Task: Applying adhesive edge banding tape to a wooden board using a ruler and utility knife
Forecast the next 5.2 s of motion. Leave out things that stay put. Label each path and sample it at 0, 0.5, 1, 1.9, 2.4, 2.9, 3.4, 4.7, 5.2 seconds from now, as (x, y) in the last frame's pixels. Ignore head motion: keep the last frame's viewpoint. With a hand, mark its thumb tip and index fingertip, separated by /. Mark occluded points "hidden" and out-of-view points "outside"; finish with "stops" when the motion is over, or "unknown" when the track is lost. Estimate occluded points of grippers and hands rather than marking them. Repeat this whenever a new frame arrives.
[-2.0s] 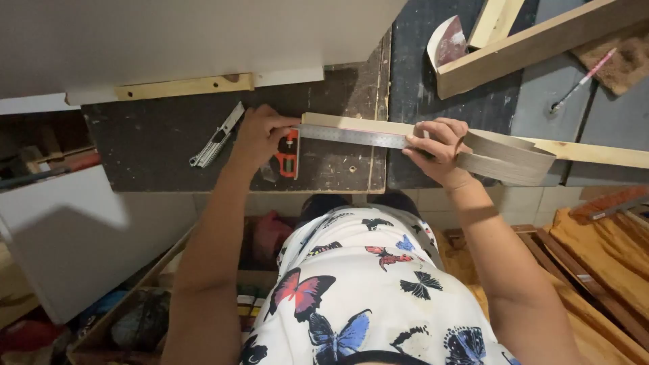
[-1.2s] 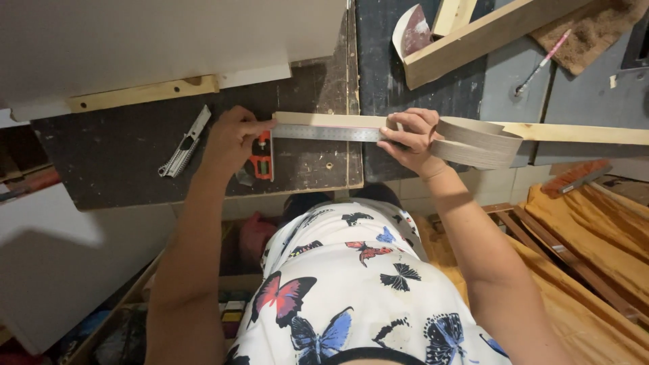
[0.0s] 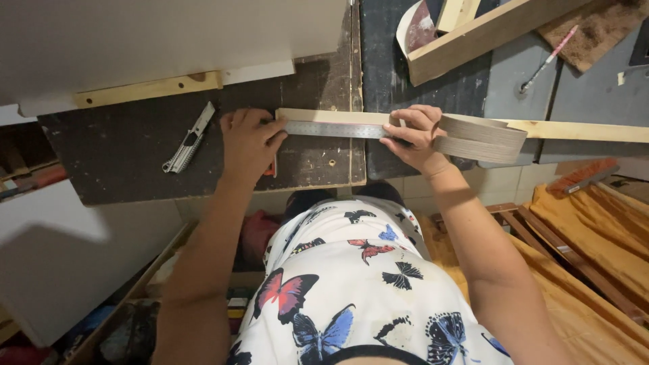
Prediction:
combination square with orange head: (296, 130) (297, 130) (295, 130) (295, 129) (294, 130) (296, 129) (296, 130) (315, 138) (339, 141)
curled strip of wood-grain edge banding: (464, 137) (465, 136) (466, 135) (463, 137) (459, 137) (462, 135) (461, 135) (484, 138) (499, 141)
long thin pale wooden slat: (535, 130) (535, 130) (535, 130) (535, 130) (535, 130) (535, 130) (535, 130) (553, 128) (564, 126)
left hand: (283, 131)/(285, 122) (284, 133)/(279, 120) (280, 133)/(272, 116) (283, 132)/(281, 125) (281, 133)/(282, 125) (282, 133)/(282, 125) (282, 134)/(281, 124) (302, 143)/(297, 131) (329, 149)/(329, 137)
right hand: (382, 136)/(383, 127) (381, 137)/(382, 127) (382, 137)/(382, 127) (385, 135)/(380, 125) (382, 138)/(377, 127) (381, 138)/(379, 127) (382, 137)/(379, 126) (403, 142)/(401, 133) (418, 142)/(416, 134)

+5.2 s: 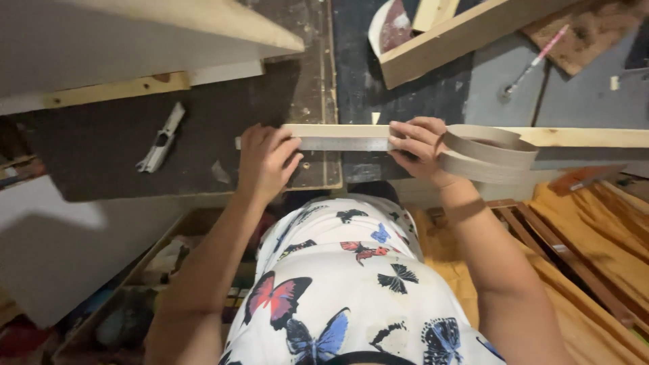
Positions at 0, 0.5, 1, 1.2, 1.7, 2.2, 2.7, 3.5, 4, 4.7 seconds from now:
curled strip of wood-grain edge banding: (473, 151) (475, 152) (475, 152) (477, 151) (477, 150) (477, 151) (475, 151) (409, 132) (398, 129) (396, 130)
silver utility knife: (161, 139) (161, 139) (161, 139) (161, 139) (161, 139) (161, 139) (161, 139) (161, 139) (161, 139) (286, 157)
left hand: (300, 153)/(298, 141) (321, 149)/(330, 146) (323, 150)/(329, 146) (309, 152)/(309, 137) (285, 149)/(272, 136) (286, 149)/(272, 138) (331, 162)/(332, 150) (352, 169)/(355, 155) (162, 146)/(134, 135) (289, 163)/(286, 153)
right hand: (392, 147)/(389, 140) (390, 149)/(392, 141) (392, 148)/(394, 140) (390, 149)/(394, 141) (391, 149)/(393, 141) (391, 148)/(393, 139) (392, 148)/(395, 141) (368, 179)/(369, 154) (360, 188)/(372, 159) (350, 190)/(364, 161)

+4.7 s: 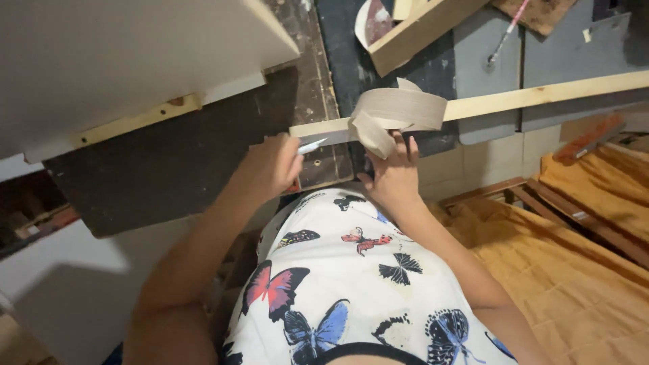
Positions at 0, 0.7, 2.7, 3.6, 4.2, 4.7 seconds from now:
silver utility knife: (297, 153) (339, 136) (327, 137) (328, 131) (312, 139) (300, 140)
left hand: (301, 158)/(297, 151) (343, 144)/(335, 135) (331, 148)/(345, 125) (314, 143)/(347, 128) (299, 152)/(332, 132) (284, 152)/(320, 133)
right hand: (361, 179)/(369, 149) (364, 167)/(385, 144) (368, 91)/(377, 73) (386, 75)/(393, 100) (389, 78)/(391, 99) (389, 80)/(391, 99)

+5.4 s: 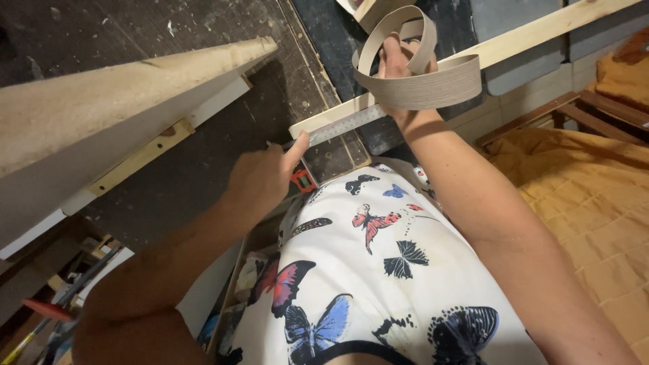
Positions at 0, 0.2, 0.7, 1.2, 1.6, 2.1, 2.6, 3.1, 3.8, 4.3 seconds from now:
silver utility knife: (282, 151) (275, 152) (264, 157) (249, 162) (230, 170) (306, 142) (309, 139) (299, 145) (259, 161) (272, 178)
left hand: (272, 167)/(304, 136) (267, 169)/(296, 135) (265, 178)/(285, 145) (256, 192)/(269, 150) (233, 194)/(251, 150) (292, 158)/(329, 130) (295, 150)/(335, 131) (281, 160)/(322, 136) (247, 185)/(282, 149) (269, 189)/(270, 155)
right hand: (391, 36)/(405, 72) (392, 37)/(405, 68) (393, 35)/(403, 66) (392, 43)/(398, 63) (389, 42)/(399, 62) (390, 45)/(397, 67) (386, 53)/(391, 63) (387, 51)/(391, 58) (385, 53)/(390, 56) (386, 47)/(388, 59)

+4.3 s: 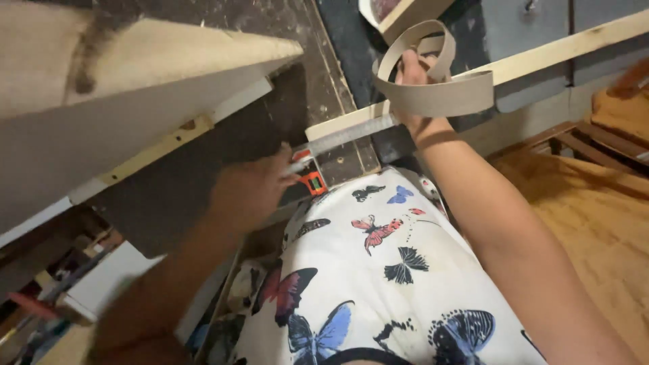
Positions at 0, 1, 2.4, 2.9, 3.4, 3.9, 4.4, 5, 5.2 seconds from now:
combination square with orange head: (328, 143) (336, 135) (335, 134) (335, 136) (337, 134) (339, 136) (341, 135) (347, 130) (335, 134)
curled strip of wood-grain edge banding: (428, 89) (463, 78) (472, 67) (473, 68) (480, 67) (482, 67) (485, 68) (484, 66) (466, 64)
silver utility knife: (286, 170) (364, 155) (392, 117) (380, 119) (395, 116) (385, 120) (371, 125) (333, 136) (262, 130)
left hand: (282, 182)/(286, 148) (360, 162)/(358, 147) (393, 122)/(381, 119) (384, 124)/(371, 121) (395, 124)/(382, 120) (386, 126)/(374, 122) (372, 130)/(360, 127) (333, 145)/(325, 139) (268, 137)/(255, 132)
right hand: (403, 57)/(404, 68) (452, 118)/(423, 110) (458, 122)/(421, 111) (455, 134)/(421, 113) (461, 128)/(425, 114) (466, 124)/(426, 113) (469, 123)/(426, 113) (462, 127)/(423, 113) (443, 126)/(420, 112)

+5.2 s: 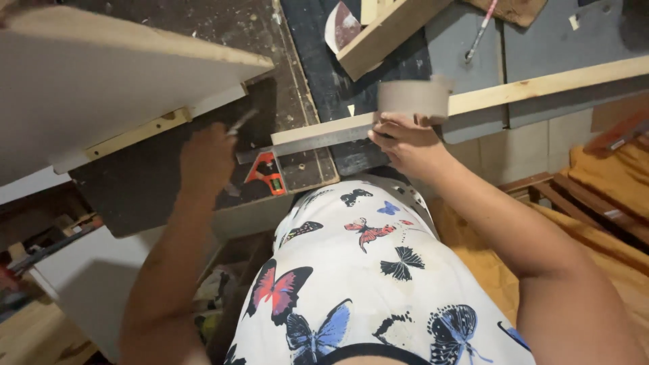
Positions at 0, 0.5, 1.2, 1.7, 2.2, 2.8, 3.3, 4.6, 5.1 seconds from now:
combination square with orange head: (296, 146) (291, 149) (253, 162) (232, 203) stops
curled strip of wood-grain edge banding: (411, 101) (401, 103) (429, 116) (375, 156) (356, 164) (343, 181) (285, 182) (328, 169) (323, 149)
silver utility knife: (229, 133) (198, 138) stops
left hand: (234, 140)/(224, 134) (236, 145)/(219, 127) (234, 172)/(222, 158) (337, 198)/(333, 144) (343, 208)/(324, 171) (322, 204)/(322, 201) (235, 183)/(290, 163) (247, 169)/(250, 166) (252, 154)/(249, 148)
right hand: (391, 152)/(371, 136) (369, 132)/(373, 113) (403, 111)/(399, 105) (343, 153)/(336, 134) (381, 169)/(387, 109) (368, 163)/(392, 130) (301, 223)/(300, 175) (364, 171)/(364, 145) (382, 146)/(375, 130)

